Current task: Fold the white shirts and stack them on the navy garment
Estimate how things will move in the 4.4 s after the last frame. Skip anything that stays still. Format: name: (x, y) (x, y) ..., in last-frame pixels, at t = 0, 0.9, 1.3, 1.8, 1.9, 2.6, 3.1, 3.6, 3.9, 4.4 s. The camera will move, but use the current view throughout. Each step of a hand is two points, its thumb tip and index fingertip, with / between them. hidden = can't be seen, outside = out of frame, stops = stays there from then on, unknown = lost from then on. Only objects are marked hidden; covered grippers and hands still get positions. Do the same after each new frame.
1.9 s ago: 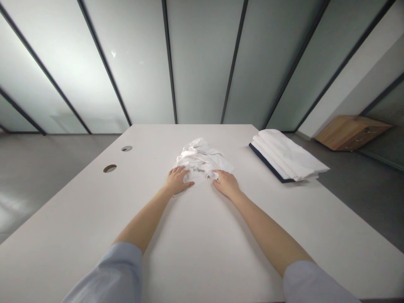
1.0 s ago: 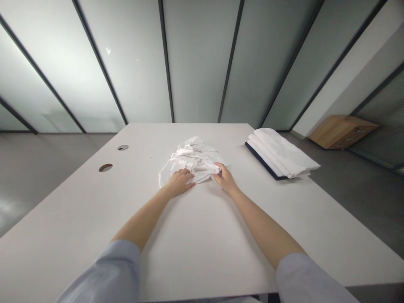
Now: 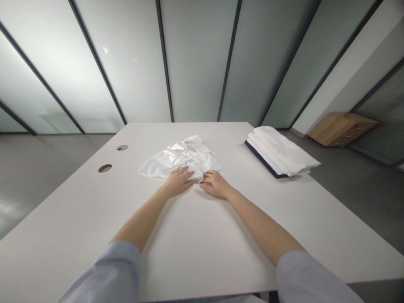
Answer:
white long-sleeved shirt: (186, 160) (192, 174) (187, 175) (185, 178) (187, 178) (192, 189) (192, 198) (189, 204) (193, 215) (193, 211)
left hand: (192, 183)/(194, 173) (197, 182)/(197, 173) (154, 145)/(159, 147) (166, 163)/(167, 160) (170, 166)/(171, 164) (181, 178)/(167, 166) (151, 168)/(143, 159) (176, 170)/(179, 152) (181, 168)/(181, 166) (180, 149)/(182, 156)
right hand: (201, 185)/(199, 186) (222, 163)/(222, 168) (201, 159)/(197, 161) (200, 162)/(200, 169) (223, 147)/(221, 152) (211, 172)/(213, 164) (229, 172)/(234, 175) (208, 179)/(205, 177) (201, 185)/(198, 192) (198, 176)/(198, 180)

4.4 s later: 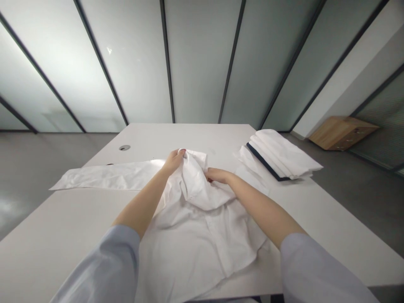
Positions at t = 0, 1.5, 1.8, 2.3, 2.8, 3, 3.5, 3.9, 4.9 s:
white long-sleeved shirt: (196, 212) (195, 208) (196, 207) (194, 207) (196, 193) (192, 186) (187, 187) (190, 186) (196, 196)
left hand: (184, 149)/(185, 157) (193, 179)/(190, 167) (193, 179)/(189, 168) (192, 178)/(189, 166) (199, 180)/(190, 176) (193, 175)/(182, 166) (190, 167)/(180, 161) (188, 172)/(184, 167) (191, 180)/(186, 171)
right hand: (201, 177)/(200, 181) (213, 164)/(210, 170) (219, 163)/(220, 162) (217, 178)/(216, 172) (217, 164)/(220, 158) (213, 178)/(213, 178) (215, 206)/(209, 203) (221, 172)/(219, 168) (218, 185)/(221, 173)

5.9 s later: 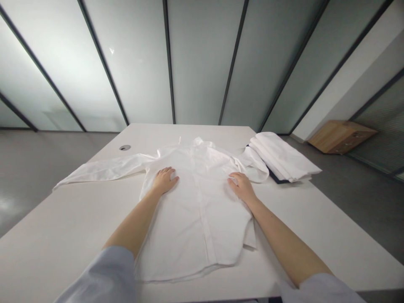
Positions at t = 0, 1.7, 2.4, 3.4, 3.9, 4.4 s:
left hand: (177, 177)/(175, 170) (176, 177)/(176, 172) (174, 177)/(172, 170) (143, 155)/(143, 155) (150, 161)/(152, 160) (175, 188)/(181, 177)
right hand: (229, 179)/(227, 177) (242, 141)/(240, 144) unknown

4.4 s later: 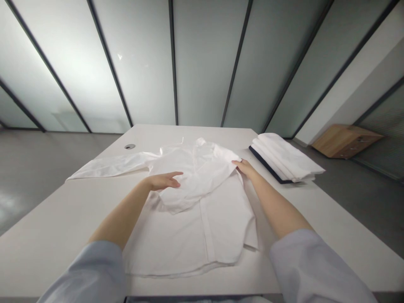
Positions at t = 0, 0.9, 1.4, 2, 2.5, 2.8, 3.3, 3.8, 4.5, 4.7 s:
white long-sleeved shirt: (194, 199) (195, 198) (195, 188) (196, 188) (196, 187) (194, 188) stops
left hand: (178, 184)/(184, 175) (173, 169)/(173, 166) (173, 180)/(176, 169) (177, 178)/(180, 171) (189, 198)/(195, 194) (176, 170)/(178, 170) (172, 173)/(177, 170) (172, 170)/(171, 164) (138, 164)/(132, 164) (134, 161)/(127, 158)
right hand: (233, 162)/(232, 162) (236, 178)/(238, 181) (245, 168)/(243, 171) (249, 178)/(246, 174) (217, 175)/(216, 163) (210, 185)/(206, 179) (212, 182)/(210, 177) stops

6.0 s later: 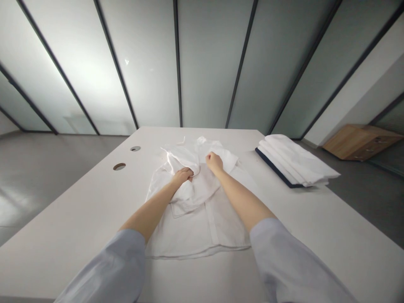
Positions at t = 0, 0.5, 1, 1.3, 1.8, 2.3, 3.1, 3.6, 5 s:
white long-sleeved shirt: (199, 194) (202, 198) (205, 200) (205, 201) (203, 199) (203, 198) (202, 199) (205, 217) (204, 208)
left hand: (190, 177)/(193, 177) (196, 184)/(196, 186) (192, 180)/(191, 167) (190, 177)/(191, 171) (180, 175)/(185, 168) (173, 171)/(180, 167) (171, 162)/(174, 161) (178, 156)/(172, 153) (192, 175)/(181, 170)
right hand: (208, 157)/(206, 159) (188, 170)/(190, 165) (223, 167)/(222, 168) (227, 168)/(228, 157) (213, 175)/(214, 173) (251, 173)/(253, 165) (230, 183)/(227, 176) (239, 180)/(240, 183) (217, 173)/(220, 166)

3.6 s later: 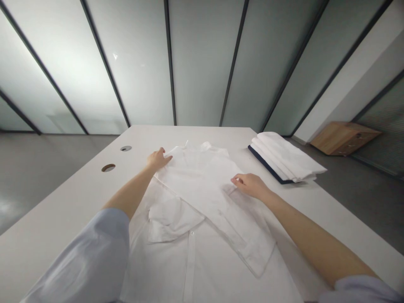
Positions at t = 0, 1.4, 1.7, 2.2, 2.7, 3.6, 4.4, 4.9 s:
white long-sleeved shirt: (199, 219) (198, 209) (196, 197) (198, 184) (198, 184) (200, 210) (197, 226) (199, 226)
left hand: (170, 157)/(164, 153) (185, 175)/(174, 171) (184, 167)/(174, 161) (190, 184)/(190, 181) (173, 167)/(171, 166) (187, 184)/(181, 169) (184, 182)/(181, 173) (182, 164)/(177, 159)
right hand: (232, 180)/(233, 182) (210, 172)/(214, 166) (202, 172)/(205, 168) (208, 169)/(211, 164) (211, 170)/(213, 164) (213, 172)/(216, 163) (206, 179)/(208, 170) (210, 160)/(212, 156)

